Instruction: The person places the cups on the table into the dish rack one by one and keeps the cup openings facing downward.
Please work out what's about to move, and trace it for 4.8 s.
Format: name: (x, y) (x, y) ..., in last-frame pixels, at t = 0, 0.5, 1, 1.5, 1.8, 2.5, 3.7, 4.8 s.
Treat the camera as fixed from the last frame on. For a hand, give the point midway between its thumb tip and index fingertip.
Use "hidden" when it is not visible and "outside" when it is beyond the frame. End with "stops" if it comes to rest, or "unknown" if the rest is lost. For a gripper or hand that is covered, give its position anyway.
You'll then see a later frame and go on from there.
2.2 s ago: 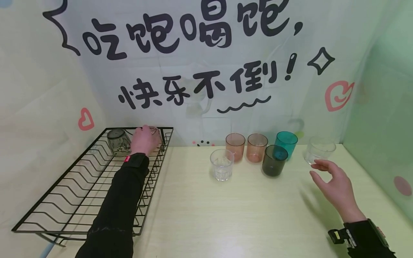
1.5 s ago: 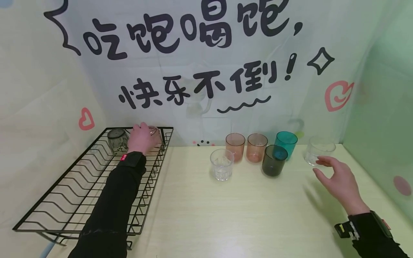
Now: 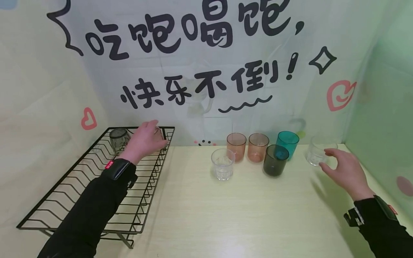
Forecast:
tall clear ribbed glass: (320, 152) (320, 152) (320, 152) (320, 152) (320, 152) (319, 151) (322, 155) (325, 161)
left hand: (161, 131) (169, 137) (175, 142) (179, 150) (183, 155) (187, 161) (187, 161) unknown

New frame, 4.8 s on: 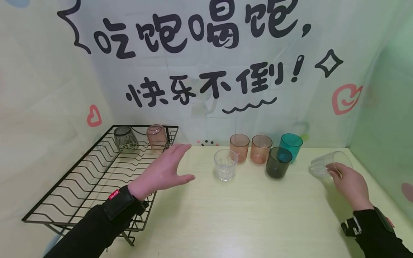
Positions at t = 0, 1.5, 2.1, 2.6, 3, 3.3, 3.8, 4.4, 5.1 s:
tall clear ribbed glass: (329, 164) (322, 159) (303, 150) (290, 145) (281, 147) (272, 148) (261, 149) (252, 151) (241, 155)
right hand: (321, 168) (319, 168) (304, 161) (294, 160) (284, 160) (276, 162) (267, 162) (257, 164) (247, 169)

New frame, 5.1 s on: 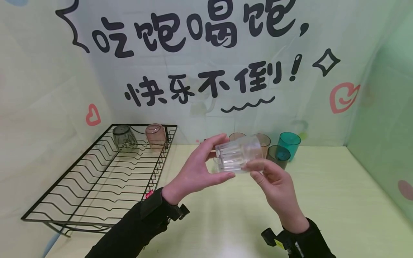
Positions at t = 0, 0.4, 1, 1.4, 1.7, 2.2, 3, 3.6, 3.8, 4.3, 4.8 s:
tall clear ribbed glass: (239, 154) (239, 155) (238, 155) (238, 155) (238, 154) (234, 154) (228, 150) (220, 146) (216, 144) (203, 140) (194, 139)
left hand: (226, 154) (227, 155) (227, 155) (227, 154) (226, 155) (223, 153) (217, 149) (209, 145) (205, 144) (194, 140) (185, 140)
right hand: (245, 167) (244, 168) (244, 168) (244, 167) (246, 166) (248, 166) (251, 168) (254, 167) (257, 167) (261, 167) (265, 167)

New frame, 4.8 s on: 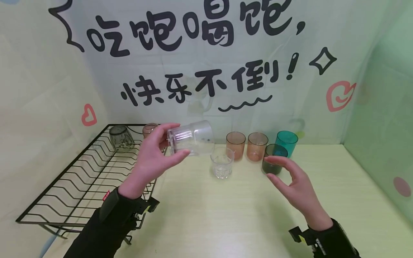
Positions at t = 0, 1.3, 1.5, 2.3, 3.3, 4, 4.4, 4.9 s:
tall clear ribbed glass: (191, 139) (149, 136) (144, 136) (130, 140) (116, 145) (113, 150) (110, 152) (109, 152)
left hand: (182, 139) (143, 134) (138, 134) (126, 136) (112, 141) (111, 151) stops
right hand: (263, 166) (275, 167) (278, 166) (282, 166) (285, 167) (285, 166) (283, 165) (279, 164)

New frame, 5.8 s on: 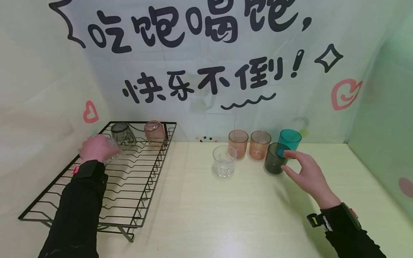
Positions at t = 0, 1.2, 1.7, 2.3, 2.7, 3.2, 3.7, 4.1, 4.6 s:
left hand: (113, 147) (114, 149) (110, 141) (111, 137) (119, 134) (129, 131) (143, 132) (154, 134) (166, 139)
right hand: (277, 159) (276, 153) (274, 154) (271, 156) (269, 156) stops

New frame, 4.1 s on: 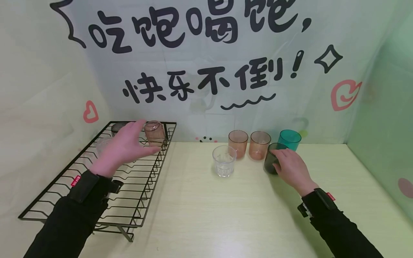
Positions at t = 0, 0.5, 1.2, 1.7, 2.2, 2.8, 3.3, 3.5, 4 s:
dark smoky gray cup: (274, 158) (274, 158) (276, 159) (275, 162) (273, 161) (268, 158) (264, 153) (262, 151) (260, 148)
left hand: (154, 134) (166, 139) (176, 143) (181, 146) (187, 146) (192, 149) (198, 148) (200, 149) (203, 149)
right hand: (267, 157) (268, 159) (271, 163) (271, 166) (270, 167) (267, 164) (265, 161) (265, 160) (262, 156)

